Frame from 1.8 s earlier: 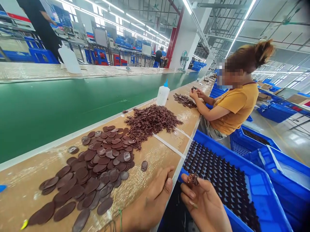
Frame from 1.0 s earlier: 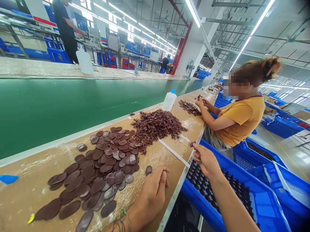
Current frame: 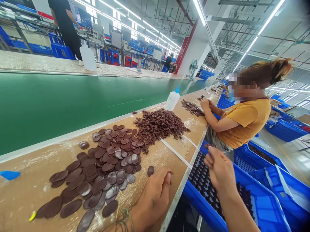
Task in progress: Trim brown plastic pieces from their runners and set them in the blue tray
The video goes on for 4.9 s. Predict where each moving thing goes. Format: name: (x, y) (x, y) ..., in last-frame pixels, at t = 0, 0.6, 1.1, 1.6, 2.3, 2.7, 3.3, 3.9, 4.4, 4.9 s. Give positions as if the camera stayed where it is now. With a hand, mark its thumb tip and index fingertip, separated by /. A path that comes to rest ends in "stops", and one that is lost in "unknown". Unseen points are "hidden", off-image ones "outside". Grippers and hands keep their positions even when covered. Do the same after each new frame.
small brown molded plastic piece: (207, 146) (204, 186) (197, 186) (192, 190) (186, 184) (176, 183) (171, 180) (170, 180) (174, 181) (174, 185)
brown oval plastic disc: hidden (170, 177) (173, 179) (177, 181) (171, 176) (169, 179) (165, 179) (165, 182) (169, 186) (168, 191)
left hand: (169, 174)/(174, 178) (173, 179)/(176, 184) (180, 184)/(180, 184) (181, 180)/(180, 183) (177, 176)/(175, 180) (175, 177)/(172, 182) (169, 181)/(168, 185) (168, 183)/(169, 186) (173, 191)/(173, 192) (173, 191)/(174, 193)
right hand: (208, 149)/(205, 151) (208, 184)/(202, 187) (202, 186)/(198, 195) (194, 190)/(188, 190) (189, 185)/(183, 178) (180, 185)/(174, 175) (174, 181)/(169, 175) (172, 182)/(168, 174) (175, 183)/(170, 175) (176, 185)/(170, 178)

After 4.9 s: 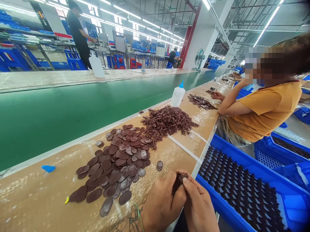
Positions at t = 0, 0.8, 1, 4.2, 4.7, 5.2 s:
right hand: (184, 176)/(179, 170) (185, 177)/(180, 171) (185, 177)/(180, 172) (275, 193)/(280, 195) unknown

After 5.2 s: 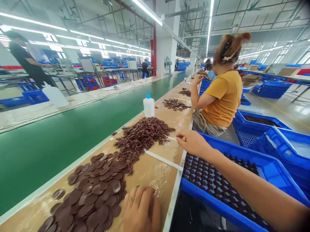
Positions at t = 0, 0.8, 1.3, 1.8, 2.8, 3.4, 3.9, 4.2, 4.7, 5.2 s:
small brown molded plastic piece: hidden hidden hidden hidden (168, 143) (167, 144) (175, 196) (175, 208) (165, 197) (154, 197)
brown oval plastic disc: hidden hidden hidden (145, 205) (154, 196) (154, 193) (150, 192) (155, 194) (148, 192) (149, 197)
right hand: (179, 138)/(178, 140) (160, 130)/(162, 129) (163, 206)/(163, 213) (157, 215)/(160, 215) (167, 142)/(169, 143) (166, 140)/(169, 140) (176, 194)/(176, 208) (176, 208)/(174, 217) (163, 198)/(159, 192) (150, 203)/(150, 207)

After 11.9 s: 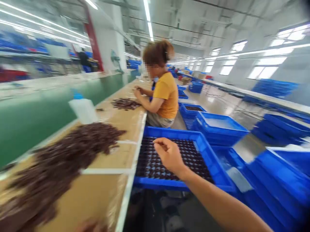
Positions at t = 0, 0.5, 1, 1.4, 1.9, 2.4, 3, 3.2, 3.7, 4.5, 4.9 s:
small brown molded plastic piece: hidden hidden hidden (85, 201) outside (113, 183) (116, 146) (117, 148) (118, 148) (113, 147) (103, 193)
brown oval plastic disc: hidden hidden hidden outside outside outside (99, 219) (105, 215) (103, 216) (97, 227) (92, 219)
right hand: (156, 144)/(153, 144) (100, 146)/(105, 144) (93, 143)/(99, 141) (82, 196)/(93, 194) (103, 231)/outside outside (114, 145)/(117, 146) (115, 146)/(118, 148) (116, 147)/(118, 148) (111, 146)/(116, 145) (105, 191)/(102, 197)

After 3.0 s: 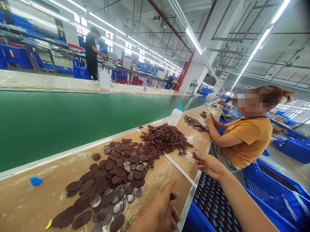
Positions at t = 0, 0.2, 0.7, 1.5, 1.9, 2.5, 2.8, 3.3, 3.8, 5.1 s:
small brown molded plastic piece: (195, 155) (191, 157) (191, 157) (190, 154) (209, 185) (210, 204) (194, 198) (181, 196) (175, 195) (175, 195)
brown oval plastic disc: (172, 197) (175, 198) (177, 197) (176, 200) (179, 192) (176, 195) (173, 193) (172, 190) (168, 195) (171, 199)
left hand: (179, 198)/(181, 196) (183, 195)/(183, 203) (181, 202)/(183, 210) (179, 201)/(185, 210) (183, 194)/(186, 194) (186, 198)/(182, 196) (181, 197)/(180, 195) (181, 197)/(181, 194) (174, 198)/(179, 193) (176, 199)/(180, 189)
right hand: (194, 153)/(195, 156) (190, 154)/(192, 156) (189, 155)/(191, 157) (190, 152)/(193, 154) (212, 184)/(207, 186) (215, 205)/(207, 203) (198, 199)/(192, 201) (181, 197)/(176, 197) (178, 197)/(174, 192) (177, 197)/(173, 189)

